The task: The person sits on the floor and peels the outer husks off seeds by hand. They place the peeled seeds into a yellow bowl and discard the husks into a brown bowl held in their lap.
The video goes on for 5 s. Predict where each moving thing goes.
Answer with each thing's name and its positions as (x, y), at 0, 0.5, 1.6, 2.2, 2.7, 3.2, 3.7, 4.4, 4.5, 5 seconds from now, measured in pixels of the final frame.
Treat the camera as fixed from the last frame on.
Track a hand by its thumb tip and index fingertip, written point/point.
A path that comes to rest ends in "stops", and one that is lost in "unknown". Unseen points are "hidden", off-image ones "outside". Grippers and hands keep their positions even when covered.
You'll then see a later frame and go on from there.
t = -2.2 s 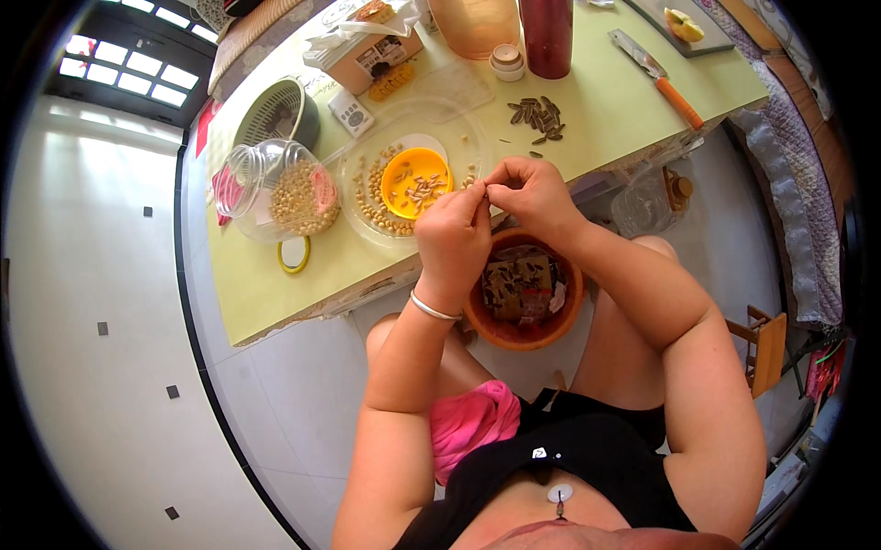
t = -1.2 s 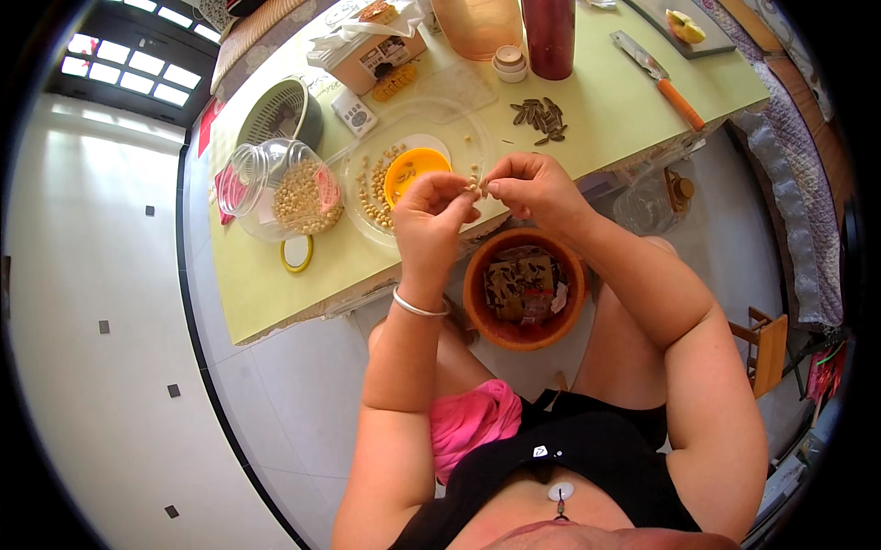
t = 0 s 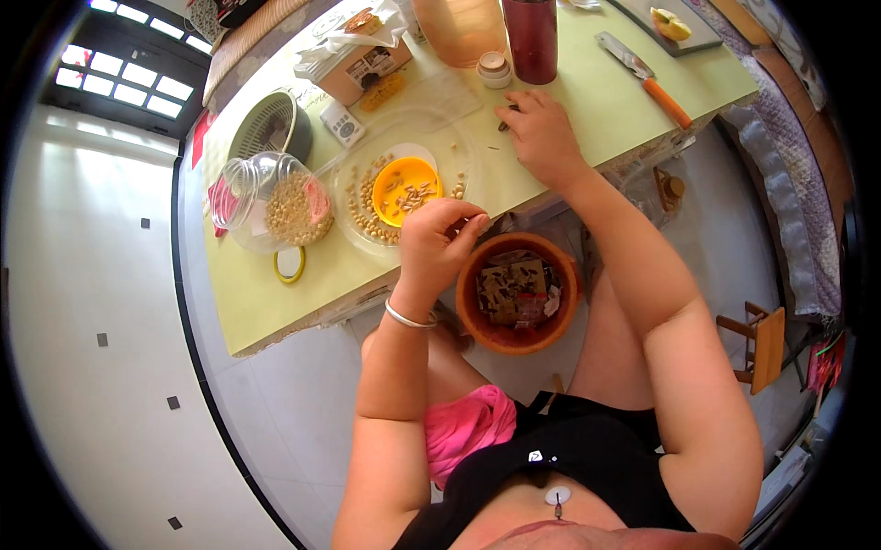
striped sunflower seed: hidden (479, 155) (473, 196) (479, 198) (478, 196) (471, 196) (472, 216) hidden hidden hidden
left hand: (479, 217)/(476, 216) (469, 200)/(465, 189) (476, 202)/(471, 194) (477, 206)/(478, 196) (478, 206)/(472, 190) (467, 199)/(464, 193) (465, 203)/(461, 201) (401, 196)/(397, 189) (403, 196)/(398, 186) (434, 193)/(429, 182)
right hand: (516, 124)/(504, 114) (492, 155)/(485, 149) (473, 195)/(475, 197) (477, 199)/(481, 201) (482, 194)/(483, 199) (479, 196)/(478, 199) (472, 212)/(470, 207) (497, 219)/(494, 210) (509, 174)/(505, 165) (530, 123)/(520, 120)

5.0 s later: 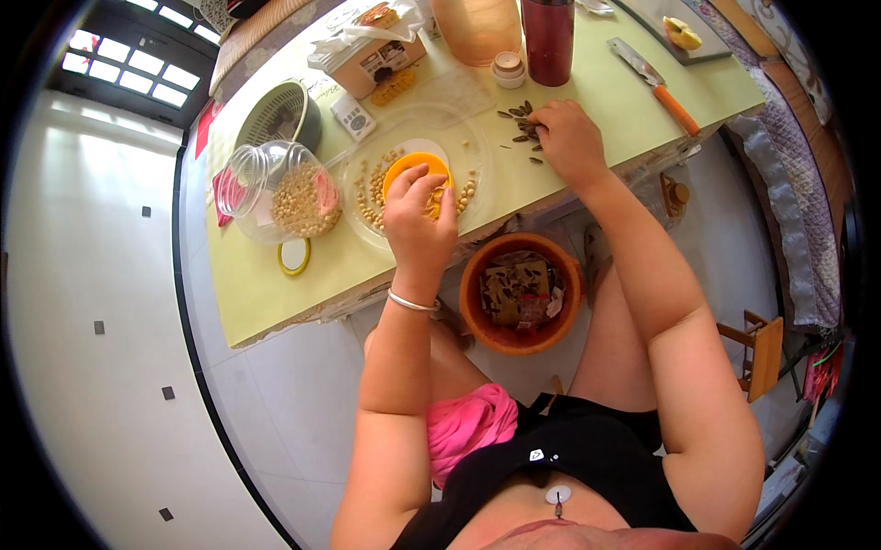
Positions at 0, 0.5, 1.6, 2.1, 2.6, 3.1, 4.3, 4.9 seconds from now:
left hand: (445, 189)/(440, 178) (482, 192)/(482, 170) (480, 194)/(477, 180) (484, 197)/(483, 183) (492, 202)/(492, 189) (488, 200)/(482, 183) (464, 220)/(464, 212) (507, 224)/(504, 224)
right hand: (542, 125)/(531, 121) (490, 193)/(482, 186) (508, 199)/(507, 192) (490, 188)/(488, 189) (491, 194)/(491, 195) (495, 190)/(494, 191) (517, 200)/(507, 199) (528, 127)/(525, 115)

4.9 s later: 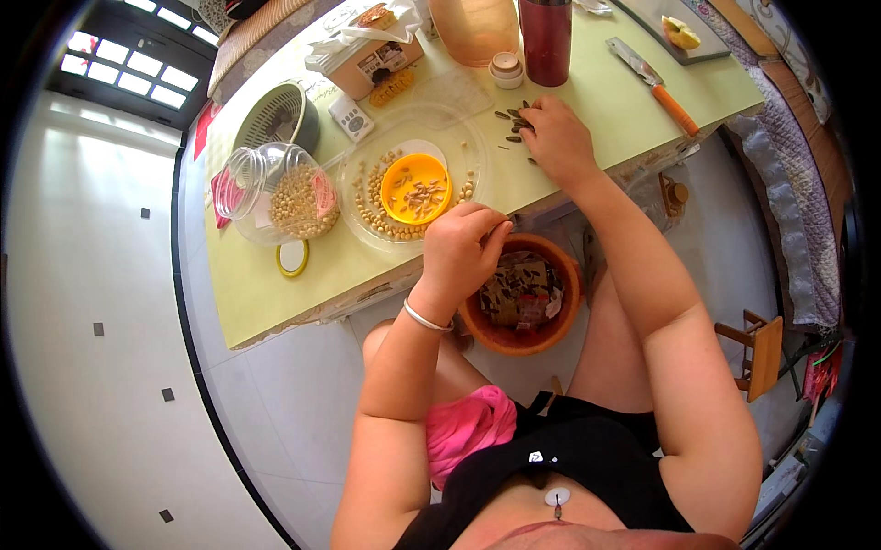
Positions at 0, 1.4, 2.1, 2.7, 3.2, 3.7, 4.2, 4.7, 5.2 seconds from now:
left hand: (506, 225)/(503, 224) (483, 198)/(479, 180) (487, 207)/(485, 183) (480, 202)/(478, 192) (480, 209)/(481, 198) (456, 196)/(457, 189) (400, 185)/(396, 184) (493, 217)/(486, 215) (482, 198)/(480, 190)
right hand: (527, 128)/(524, 115) (484, 191)/(482, 193) (491, 193)/(493, 195) (487, 193)/(485, 198) (493, 200)/(489, 206) (494, 198)/(493, 204) (514, 255)/(505, 255) (519, 133)/(519, 126) (509, 151)/(508, 149)

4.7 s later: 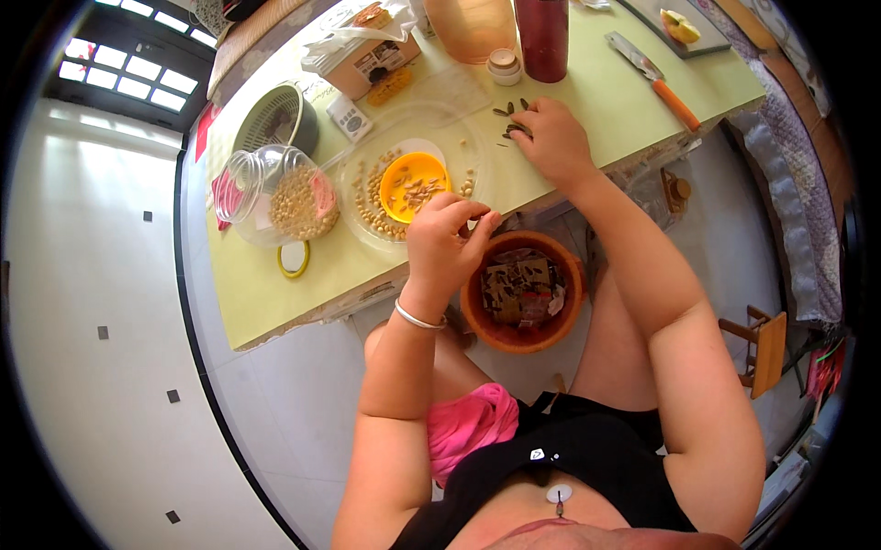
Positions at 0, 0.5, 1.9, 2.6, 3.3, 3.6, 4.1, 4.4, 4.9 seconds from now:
striped sunflower seed: hidden (503, 143) (489, 200) (485, 196) (486, 197) (486, 198) (494, 226) hidden hidden
left hand: (492, 216)/(485, 213) (481, 197)/(479, 189) (489, 207)/(485, 194) (483, 205)/(476, 188) (482, 204)/(482, 189) (483, 207)/(483, 191) (423, 194)/(422, 188) (406, 199)/(405, 188) (494, 226)/(492, 216)
right hand: (518, 131)/(518, 124) (508, 149)/(507, 147) (489, 197)/(489, 203) (493, 194)/(493, 197) (491, 198)/(491, 197) (490, 197)/(490, 199) (495, 219)/(493, 219) (501, 253)/(503, 253) (503, 153)/(478, 190)

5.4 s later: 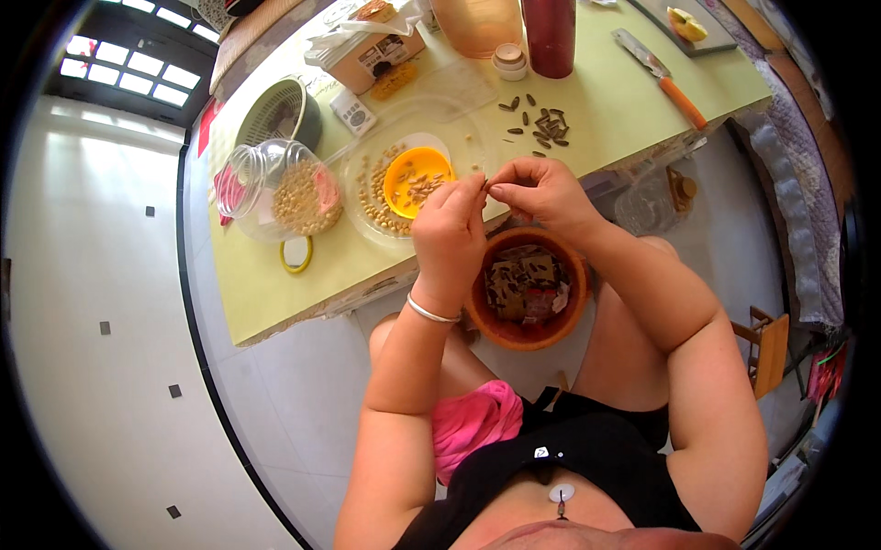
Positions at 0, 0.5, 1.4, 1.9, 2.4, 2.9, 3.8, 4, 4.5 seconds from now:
striped sunflower seed: (486, 186) (495, 193) (489, 199) (485, 215) (484, 214) hidden hidden hidden hidden
left hand: (481, 191)/(482, 181) (494, 198)/(493, 184) (481, 203)/(480, 184) (477, 213)/(473, 184) (477, 213)/(479, 201) (403, 188)/(399, 175) (493, 233)/(491, 222) (483, 220)/(479, 208) (480, 202)/(478, 188)
right hand: (493, 189)/(488, 190) (496, 190)/(495, 194) (495, 196)/(494, 198) (490, 201)/(484, 202) (487, 213)/(482, 211) (494, 275)/(493, 271) (522, 128)/(523, 121) (514, 131)/(513, 124) (485, 193)/(483, 198)

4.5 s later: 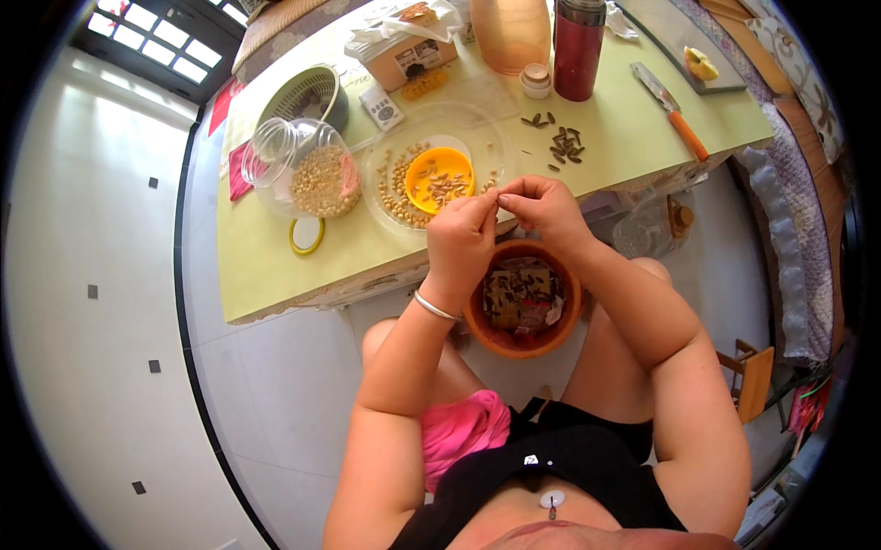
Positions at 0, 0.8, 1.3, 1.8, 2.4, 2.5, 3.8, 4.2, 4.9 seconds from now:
left hand: (495, 204)/(495, 190) (498, 211)/(498, 193) (491, 205)/(487, 185) (498, 205)/(499, 191) (465, 194)/(466, 187) (435, 185)/(435, 176) (506, 219)/(502, 209) (502, 206)/(502, 185) (501, 201)/(501, 189)
right hand: (500, 197)/(498, 201) (505, 198)/(504, 201) (504, 198)/(502, 199) (505, 196)/(503, 198) (503, 210)/(499, 208) (505, 228)/(503, 227) (569, 137)/(569, 137) (525, 176)/(522, 178) (506, 196)/(502, 199)

